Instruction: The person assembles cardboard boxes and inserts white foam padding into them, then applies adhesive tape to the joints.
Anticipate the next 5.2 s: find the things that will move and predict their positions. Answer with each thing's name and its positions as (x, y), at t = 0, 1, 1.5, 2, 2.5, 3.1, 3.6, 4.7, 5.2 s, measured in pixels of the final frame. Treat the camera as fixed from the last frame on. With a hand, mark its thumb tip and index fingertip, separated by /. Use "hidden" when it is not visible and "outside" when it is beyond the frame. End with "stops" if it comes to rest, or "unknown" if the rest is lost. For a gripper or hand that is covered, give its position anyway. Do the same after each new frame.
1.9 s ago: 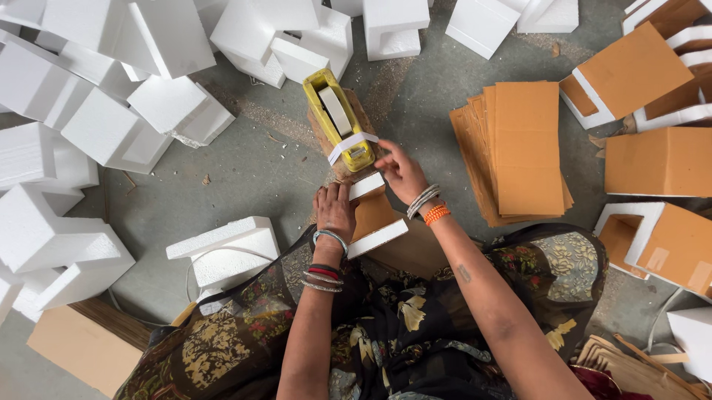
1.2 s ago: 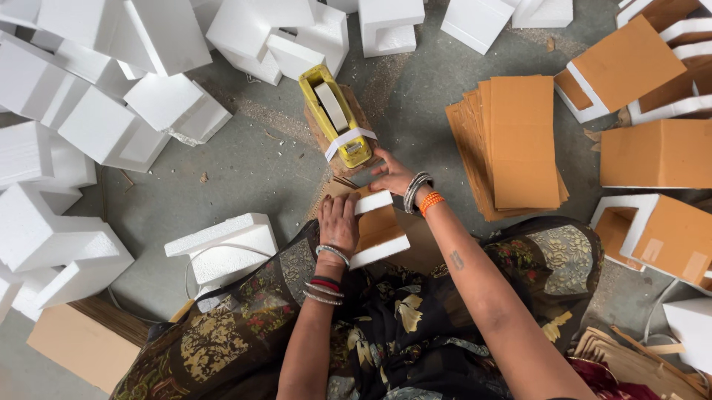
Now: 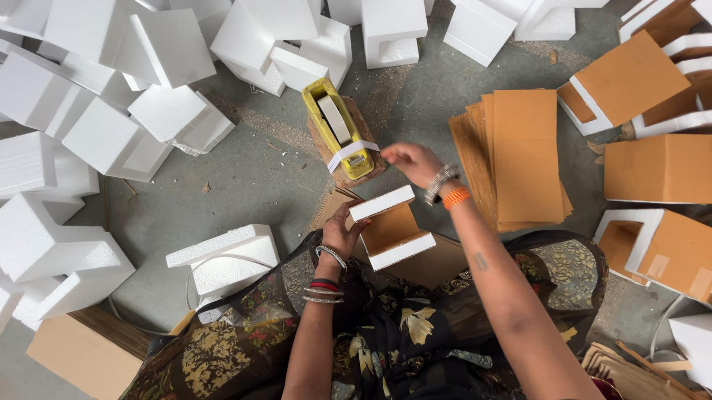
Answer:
cardboard-covered U-shaped foam piece: (390, 228) (384, 218) (384, 217) (384, 217) (388, 222) (394, 231) (399, 240) (400, 243) (395, 232)
left hand: (370, 222)/(360, 202) (366, 212)/(355, 195) (368, 200)/(363, 189) (375, 207)/(356, 191) (377, 210)/(360, 188) (378, 220)/(369, 201) (381, 226)/(371, 211) (391, 233)/(379, 208) (378, 228)/(361, 204)
right hand: (394, 164)/(385, 157) (377, 215)/(377, 216) (376, 213)/(374, 215) (373, 216)/(372, 218) (359, 183)/(364, 143) (362, 180)/(365, 143) (370, 195)/(369, 155) (369, 190)/(383, 155) (406, 227)/(411, 202)

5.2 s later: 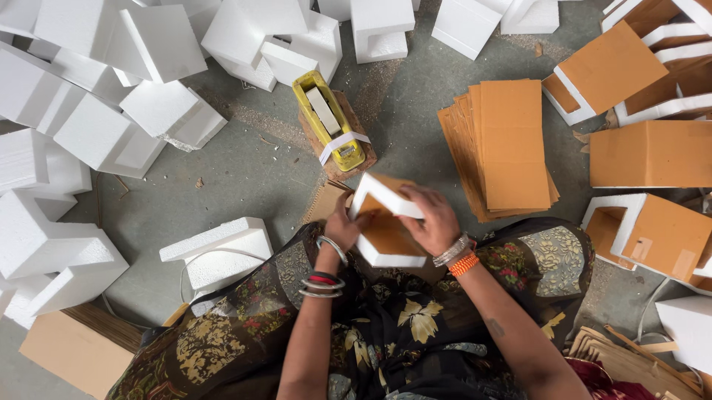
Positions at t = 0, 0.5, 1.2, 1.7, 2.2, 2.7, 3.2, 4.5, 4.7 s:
cardboard-covered U-shaped foam piece: (388, 220) (372, 205) (368, 203) (377, 202) (380, 201) (381, 202) (378, 205) (382, 211) (384, 211)
left hand: (371, 217)/(354, 193) (355, 205)/(347, 182) (356, 203)/(352, 180) (357, 201)/(351, 181) (357, 204)/(356, 179) (357, 204)/(357, 179) (357, 205)/(356, 181) (362, 207)/(356, 186) (364, 206)/(357, 185)
right hand: (399, 214)/(403, 190) (404, 188)/(400, 173) (379, 211)/(374, 210) (374, 211)/(375, 208) (371, 202)/(370, 196) (370, 201)/(370, 197) (364, 204)/(366, 198) (360, 166)/(359, 133) (357, 164)/(357, 129)

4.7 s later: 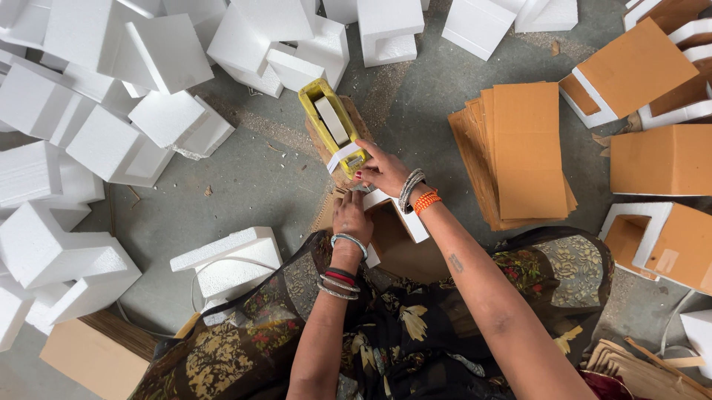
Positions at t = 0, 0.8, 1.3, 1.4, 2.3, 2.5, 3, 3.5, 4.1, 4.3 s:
cardboard-covered U-shaped foam piece: (388, 220) (398, 237) (403, 241) (404, 228) outside outside hidden hidden hidden hidden
orange cardboard sheet: (530, 150) (530, 150) (530, 150) (530, 150) (530, 150) (530, 150) (530, 150) (525, 136) (520, 159) (517, 156)
left hand: (368, 216)/(360, 195) (381, 245)/(386, 224) (379, 245)/(382, 228) (370, 239)/(375, 224) (356, 223)/(347, 206) (356, 222)/(348, 204) (357, 233)/(350, 215) (354, 241)/(329, 215) (291, 211)/(283, 196) (246, 201)/(235, 187)
right hand: (360, 174)/(359, 139) (392, 210)/(392, 180) (419, 208)/(411, 200) (429, 207)/(417, 193) outside outside (475, 197)/(488, 175) (491, 187)/(537, 150) (491, 201)/(528, 157) (489, 198)/(529, 157)

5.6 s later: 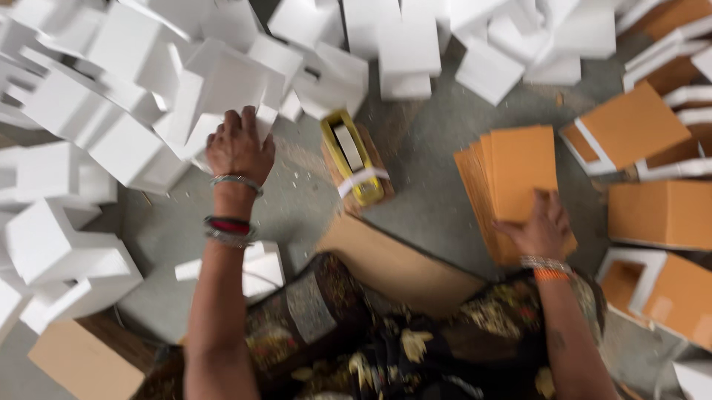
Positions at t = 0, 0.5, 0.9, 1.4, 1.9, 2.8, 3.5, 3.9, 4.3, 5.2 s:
white U-shaped foam piece: (222, 100) (319, 227) (365, 248) (400, 265) (383, 252) (384, 250) (400, 254) (404, 253) (386, 253) (386, 250)
orange cardboard sheet: (525, 183) (437, 207) (434, 175) stops
long brown cardboard strip: (395, 267) (395, 267) (395, 267) (395, 267) (401, 279) (395, 264) (402, 260) (409, 263) (400, 259) (420, 267)
left hand: (267, 143)/(249, 114) (357, 264)/(344, 227) (401, 280)/(388, 242) (420, 274)/(405, 259) (334, 252)/(321, 237) (333, 251)/(317, 240) (333, 245)/(325, 241) (375, 246)/(354, 229) (376, 258)/(350, 233) (364, 255)/(344, 231)
right hand: (492, 226)/(537, 189) (456, 264)/(478, 224) (437, 262)/(453, 231) (447, 291)/(461, 261) (435, 307)/(427, 250) (406, 266)/(415, 225) (419, 271)/(435, 229) (424, 274)/(442, 230) (423, 259)/(453, 222) (445, 240)/(452, 222)

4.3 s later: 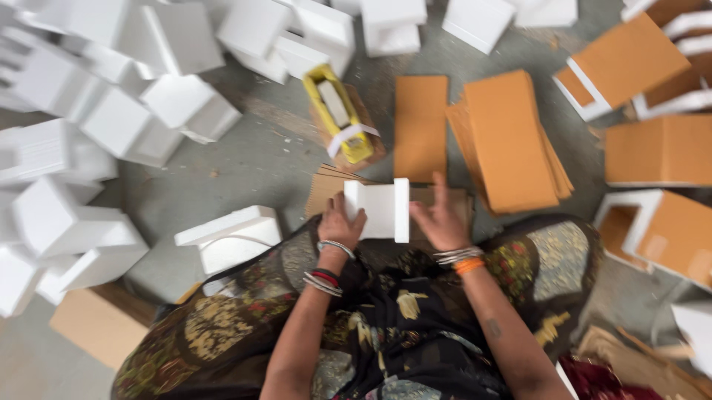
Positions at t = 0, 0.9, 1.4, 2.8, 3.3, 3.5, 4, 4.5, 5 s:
long brown cardboard strip: (389, 213) (400, 231) (385, 233) (376, 239) (376, 237) (376, 238) (378, 246) stops
left hand: (366, 213)/(340, 191) (355, 212)/(335, 190) (358, 208)/(340, 179) (370, 196)/(358, 161) (369, 192)/(354, 160) (365, 188)/(354, 159) (365, 196)/(364, 175) (335, 209)/(324, 186) (354, 252)/(335, 215)
right hand: (411, 210)/(440, 173) (434, 193)/(441, 176) (406, 227)/(407, 189) (378, 240)/(382, 203) (380, 235)/(383, 203) (383, 231)/(382, 206) (395, 212)/(389, 182) (385, 193)/(388, 175) (384, 195)/(386, 175)

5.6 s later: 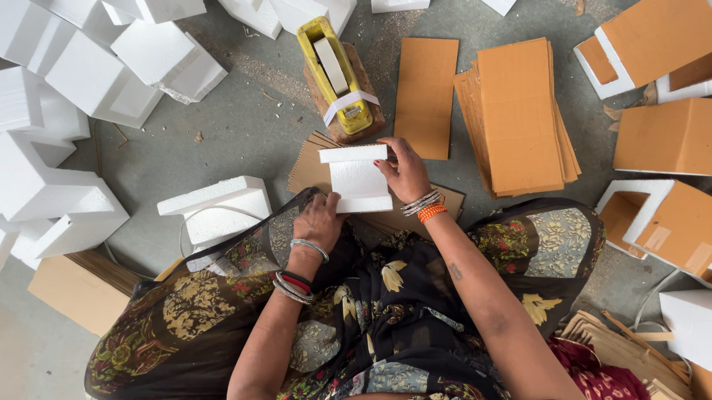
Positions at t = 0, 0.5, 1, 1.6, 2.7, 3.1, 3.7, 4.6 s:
white U-shaped foam piece: (357, 179) (355, 172) (353, 173) (357, 176) (358, 174) (358, 173) (353, 160) (355, 159)
orange cardboard sheet: (425, 98) (425, 98) (425, 98) (427, 90) (428, 111) (462, 122) (373, 209) (361, 189)
left hand: (345, 216)/(334, 198) (328, 202)/(325, 189) (358, 185)/(338, 153) (362, 162)/(353, 139) (364, 157)/(354, 137) (362, 157)/(348, 137) (341, 176)/(345, 144) (362, 159)/(352, 144)
right hand: (376, 159)/(380, 138) (376, 156)/(383, 139) (374, 160)/(380, 142) (418, 132)/(408, 111) (459, 92)/(462, 72) (528, 110)/(535, 94) (383, 164)/(386, 150) (378, 194)/(385, 156)

